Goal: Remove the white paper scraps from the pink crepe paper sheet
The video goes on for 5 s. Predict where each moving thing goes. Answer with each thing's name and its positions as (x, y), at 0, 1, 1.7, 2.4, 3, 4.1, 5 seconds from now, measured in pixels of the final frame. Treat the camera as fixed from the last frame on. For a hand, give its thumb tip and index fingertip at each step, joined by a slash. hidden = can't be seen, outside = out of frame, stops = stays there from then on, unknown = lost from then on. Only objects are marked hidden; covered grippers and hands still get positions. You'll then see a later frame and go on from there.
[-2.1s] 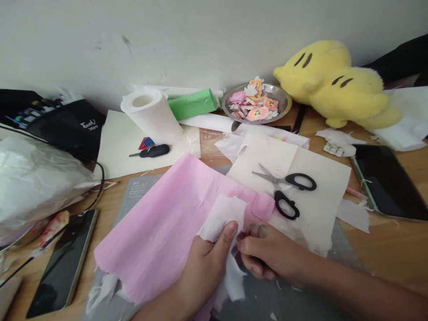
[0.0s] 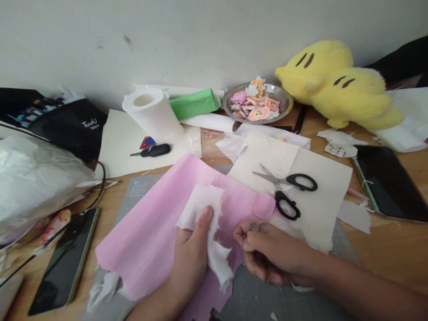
torn white tissue piece: (210, 223) (223, 225) (227, 229) (227, 229) (230, 231) (229, 231) (211, 225)
left hand: (214, 208)/(217, 223) (234, 217)/(234, 234) (237, 222)/(238, 241) (236, 221)/(239, 240) (239, 224)/(243, 242) (239, 224)/(240, 251) (216, 208)/(220, 221)
right hand: (246, 251)/(246, 250) (234, 246)/(236, 249) (245, 249)/(249, 265) (240, 250)/(249, 268) (246, 250)/(254, 282) (243, 251)/(248, 271) (244, 256)/(240, 255)

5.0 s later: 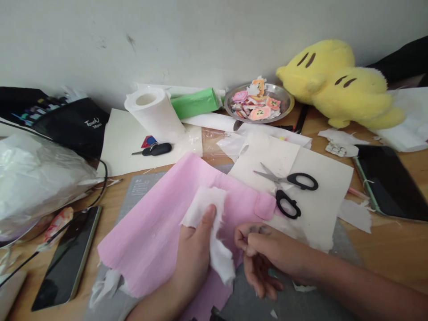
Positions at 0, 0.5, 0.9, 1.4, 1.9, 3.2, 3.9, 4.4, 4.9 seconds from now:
torn white tissue piece: (213, 223) (229, 228) (220, 226) (229, 228) (228, 228) (228, 228) (226, 228) (224, 227) (228, 230)
left hand: (217, 206)/(222, 218) (237, 220)/(242, 246) (227, 210)/(230, 230) (238, 219)/(240, 242) (235, 218)/(240, 240) (239, 219)/(239, 245) (235, 215)/(238, 238) (233, 213)/(235, 235) (240, 219)/(243, 251)
right hand: (244, 253)/(241, 252) (241, 250)/(248, 268) (246, 255)/(238, 253) (241, 250)/(250, 273) (237, 245)/(247, 270) (238, 251)/(240, 263) (239, 250)/(240, 261) (242, 253)/(238, 257) (240, 252)/(241, 262)

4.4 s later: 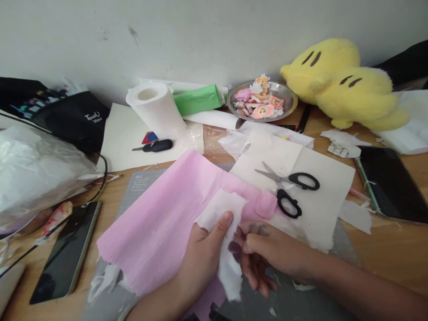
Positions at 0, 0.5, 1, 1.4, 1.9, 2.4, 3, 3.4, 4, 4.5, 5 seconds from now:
left hand: (234, 211)/(236, 233) (241, 217)/(244, 250) (235, 211)/(237, 236) (234, 213)/(237, 234) (233, 210)/(233, 235) (240, 216)/(241, 249) (233, 210)/(233, 233) (236, 215)/(241, 227) (229, 209)/(230, 239) (233, 211)/(240, 232) (238, 216)/(243, 234)
right hand: (242, 251)/(238, 255) (241, 250)/(241, 260) (245, 250)/(243, 258) (238, 246)/(238, 246) (241, 249)/(239, 251) (243, 242)/(248, 270) (237, 230)/(244, 255) (240, 232)/(251, 262) (240, 245)/(237, 244) (244, 255)/(238, 252) (243, 250)/(251, 274)

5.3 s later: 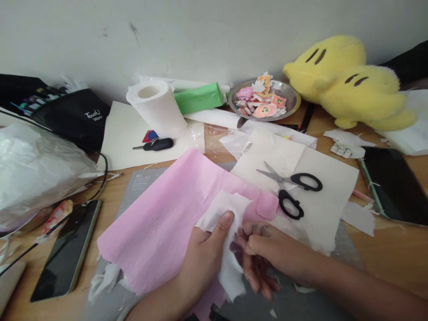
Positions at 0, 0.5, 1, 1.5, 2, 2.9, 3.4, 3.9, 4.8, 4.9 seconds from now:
torn white tissue piece: (227, 227) (233, 232) (208, 219) (217, 221) (220, 227) (224, 223) stops
small pink crepe paper cutout: (267, 206) (267, 206) (267, 206) (267, 206) (267, 206) (262, 210) (249, 228) stops
left hand: (237, 213)/(239, 234) (243, 218)/(247, 260) (210, 200)/(216, 217) (222, 202)/(224, 223) (225, 204)/(229, 221) (251, 230)/(243, 232) (243, 231)/(240, 239) (247, 233)/(238, 244) unknown
right hand: (245, 252)/(242, 257) (244, 249)/(248, 270) (246, 250)/(244, 246) (248, 243)/(247, 246) (237, 229)/(245, 252) (270, 210)/(292, 221) (264, 222)/(251, 229) (260, 223)/(261, 228) (265, 226)/(255, 225) (264, 226)/(255, 227)

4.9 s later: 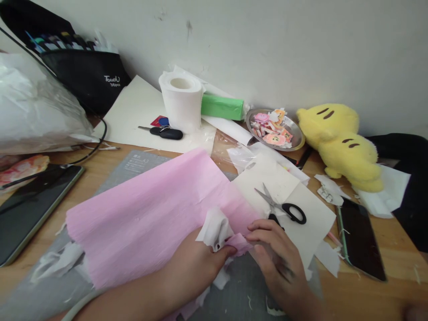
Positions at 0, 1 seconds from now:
small pink crepe paper cutout: (240, 243) (253, 221)
left hand: (234, 244)/(226, 259) (224, 216)/(230, 245)
right hand: (254, 244)/(247, 243) (283, 216)/(284, 213)

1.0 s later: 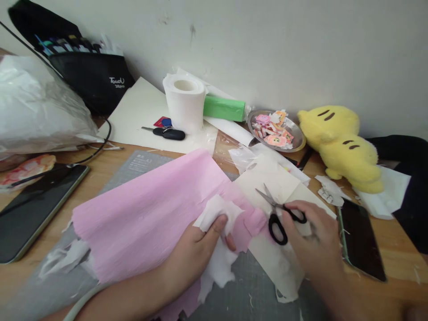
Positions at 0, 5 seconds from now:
torn white tissue piece: (219, 236) (231, 264)
left hand: (226, 216)/(231, 245) (238, 261)/(246, 222)

